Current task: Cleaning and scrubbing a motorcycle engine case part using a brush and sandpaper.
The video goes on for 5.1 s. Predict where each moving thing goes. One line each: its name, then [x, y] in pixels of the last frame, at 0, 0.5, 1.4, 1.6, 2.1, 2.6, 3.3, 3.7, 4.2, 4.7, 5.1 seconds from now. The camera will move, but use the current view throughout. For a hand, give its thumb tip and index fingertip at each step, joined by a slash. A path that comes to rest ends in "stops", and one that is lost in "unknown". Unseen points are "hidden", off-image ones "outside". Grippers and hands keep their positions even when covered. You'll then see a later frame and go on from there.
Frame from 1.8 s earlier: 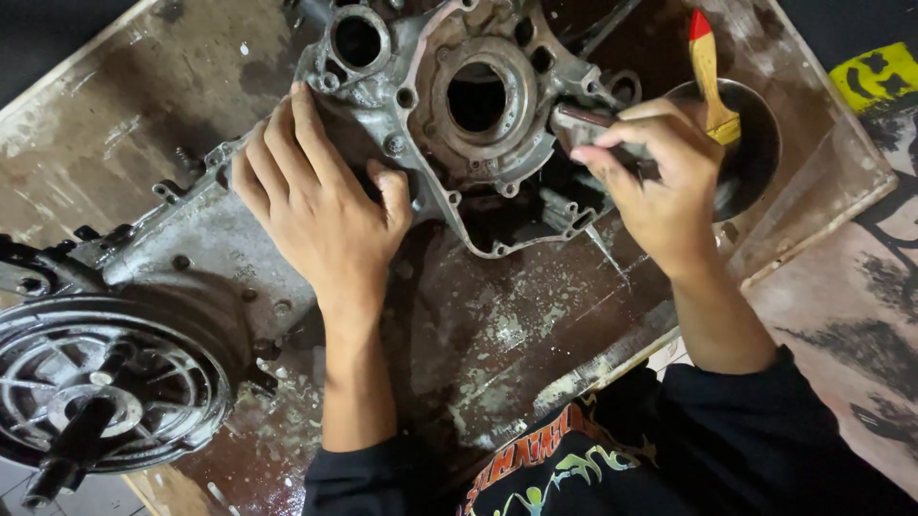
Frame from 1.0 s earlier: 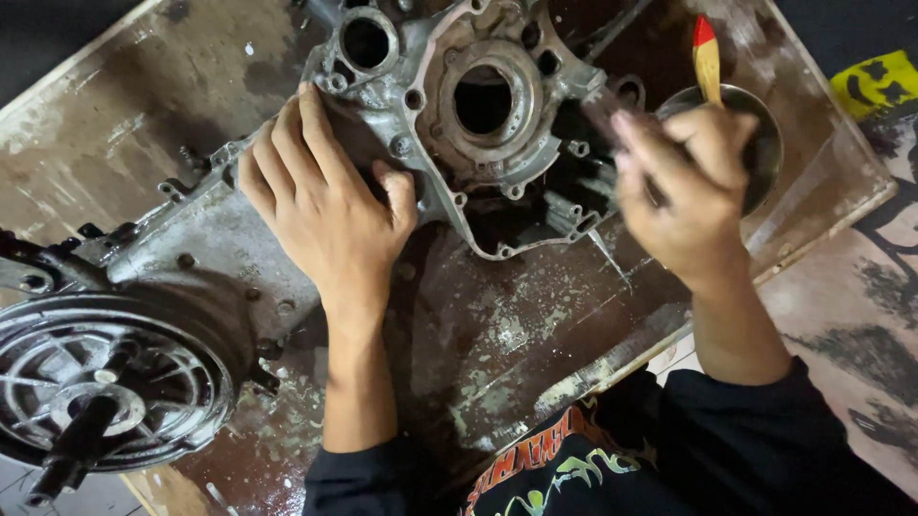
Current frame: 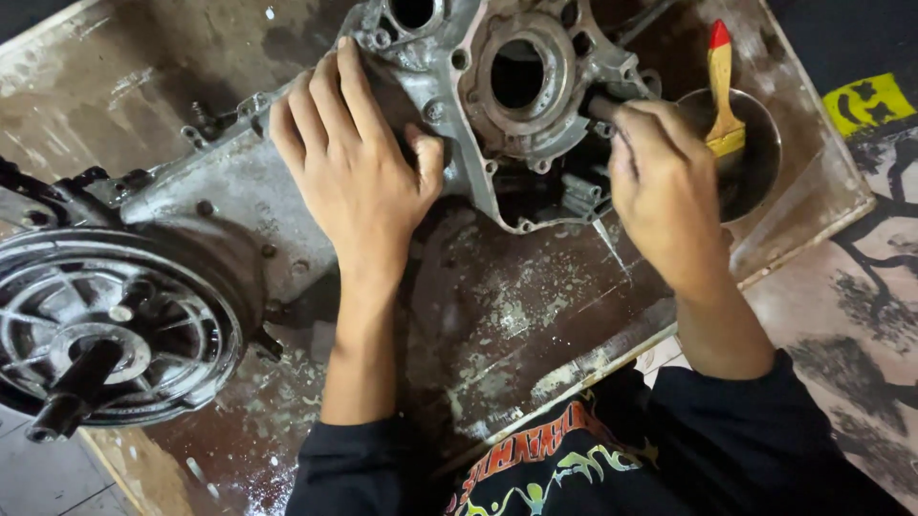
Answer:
folded brown sandpaper: [604, 110] hidden hidden hidden hidden [637, 142] hidden hidden [634, 134] hidden hidden
right hand: [624, 139]/[620, 118] [622, 146]/[592, 112] [641, 177]/[614, 119] [636, 152]/[610, 121] [607, 162]/[602, 113] [639, 166]/[607, 121] [708, 173]/[687, 172] [684, 204]/[681, 203] [645, 139]/[648, 116] [616, 152]/[594, 115] [615, 155]/[585, 121]

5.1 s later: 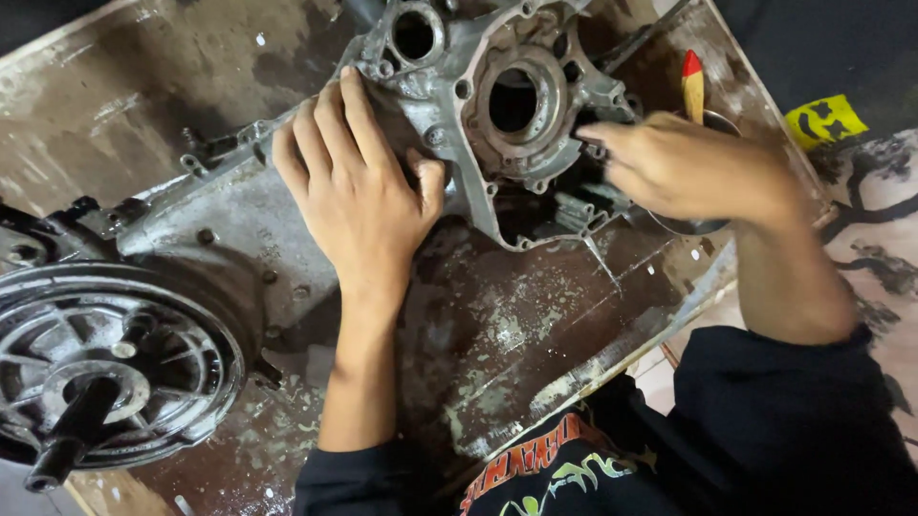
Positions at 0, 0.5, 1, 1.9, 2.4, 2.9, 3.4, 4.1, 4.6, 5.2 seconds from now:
yellow paintbrush with red tip: [693, 89] [693, 89] [693, 89] [693, 89] [693, 89] [663, 105] [715, 146] [610, 127] [638, 102] [622, 155]
folded brown sandpaper: hidden hidden [633, 126] [540, 130] [691, 149] [660, 187] stops
left hand: [426, 153]/[341, 70] [422, 154]/[334, 74] [414, 163]/[333, 80] [412, 162]/[333, 82] [407, 163]/[350, 86] [568, 170]/[529, 93] [552, 188]/[536, 140] [536, 222]/[511, 151] [495, 186]/[445, 69] [506, 197]/[455, 69]
right hand: [610, 168]/[579, 137] [608, 164]/[567, 136] [677, 155]/[633, 117] [579, 175]/[545, 143] [732, 159]/[718, 133] [653, 150]/[677, 114] [685, 152]/[691, 143] [560, 110]/[569, 95] [587, 74]/[583, 63] [577, 187]/[566, 168]

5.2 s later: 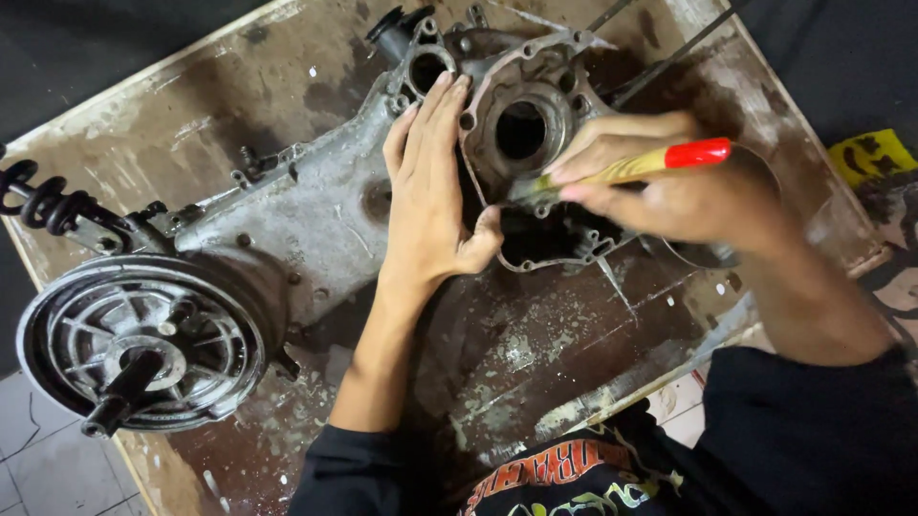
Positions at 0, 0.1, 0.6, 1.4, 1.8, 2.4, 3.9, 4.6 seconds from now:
yellow paintbrush with red tip: [614, 171] [648, 152] [645, 131] [614, 161] [537, 228] [580, 122] [647, 88] [639, 129]
left hand: [500, 206]/[454, 87] [499, 205]/[454, 88] [487, 206]/[453, 92] [487, 192]/[447, 89] [491, 183]/[447, 90] [466, 171]/[443, 97] [466, 170]/[446, 105] [471, 172]/[447, 108]
right hand: [573, 199]/[563, 181] [605, 180]/[604, 167] [627, 169]/[612, 148] [604, 170]/[581, 156] [507, 202]/[501, 178] [519, 119]/[533, 122] [598, 112]/[616, 104] [573, 108]/[584, 99]

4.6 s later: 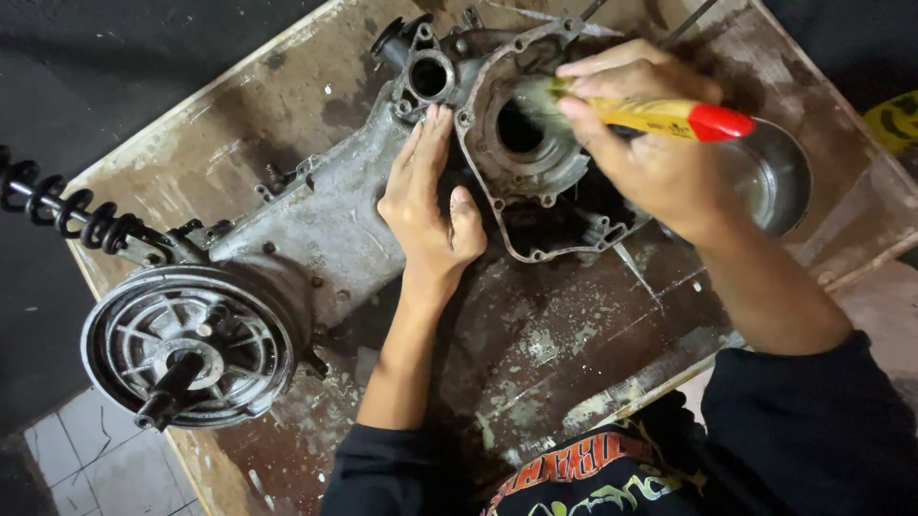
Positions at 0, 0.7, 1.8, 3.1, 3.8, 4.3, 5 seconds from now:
yellow paintbrush with red tip: [631, 112] [626, 166] [660, 162] [615, 213] [633, 215] [654, 206] [569, 261]
right hand: [564, 97]/[575, 87] [580, 157]/[604, 150] [643, 188]/[645, 160] [598, 218]/[595, 196] [604, 222]/[604, 199] [624, 220]/[627, 198] [561, 258]/[540, 232]

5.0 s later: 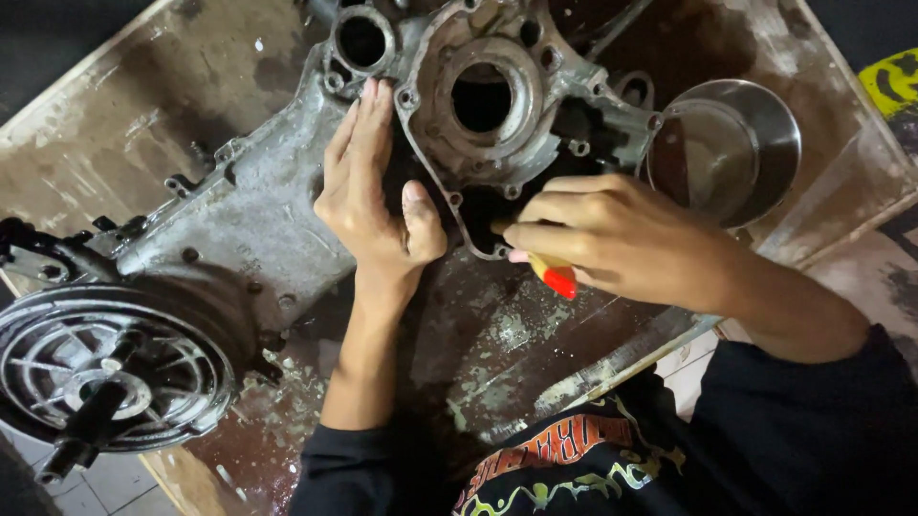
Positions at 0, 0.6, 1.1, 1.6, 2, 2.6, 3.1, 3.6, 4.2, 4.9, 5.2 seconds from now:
yellow paintbrush with red tip: [539, 262] [536, 265] [536, 251] [556, 258] [585, 204] [568, 213] [763, 149] [769, 123] [734, 150] [500, 218] [553, 228]
left hand: [413, 174]/[379, 90] [415, 174]/[379, 95] [416, 174]/[376, 88] [421, 176]/[375, 90] [421, 179]/[377, 86] [419, 182]/[384, 89] [452, 223]/[429, 170] [472, 256]/[472, 242] [509, 268]/[521, 249] [455, 326]/[453, 310] [464, 305]/[472, 286]
right hand: [531, 258]/[507, 230] [504, 266]/[494, 238] [527, 258]/[518, 232] [568, 244]/[535, 236] [559, 230]/[550, 206] [543, 238]/[536, 216] [845, 153]/[844, 152] [750, 139]/[792, 112] [704, 176]/[712, 166] [475, 263]/[472, 239] [515, 265]/[520, 242]

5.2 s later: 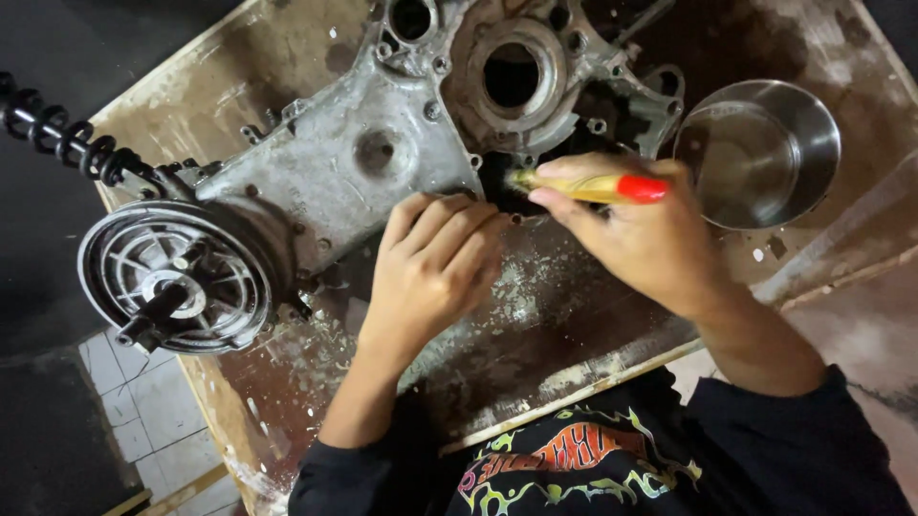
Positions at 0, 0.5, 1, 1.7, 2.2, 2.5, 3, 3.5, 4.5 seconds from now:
yellow paintbrush with red tip: [581, 185] [696, 129] [536, 176] outside [866, 63] [859, 67] stops
folded brown sandpaper: [690, 151] [690, 151] [690, 151] [690, 151] [690, 151] [659, 162] [603, 182] [543, 203] hidden
left hand: [491, 238]/[499, 216] [495, 238]/[505, 195] [302, 90]/[300, 67] [339, 101]/[332, 81] [333, 103]/[341, 76] [360, 101]/[339, 68] [334, 93]/[301, 67] [472, 229]/[457, 190] [28, 305]/[19, 299]
right hand: [540, 201]/[546, 180] [629, 130]/[638, 132] [501, 198]/[497, 178] outside [803, 108]/[871, 83] [752, 129]/[757, 127] [792, 93]/[808, 96] [524, 228]/[543, 226] [380, 147]/[334, 133]

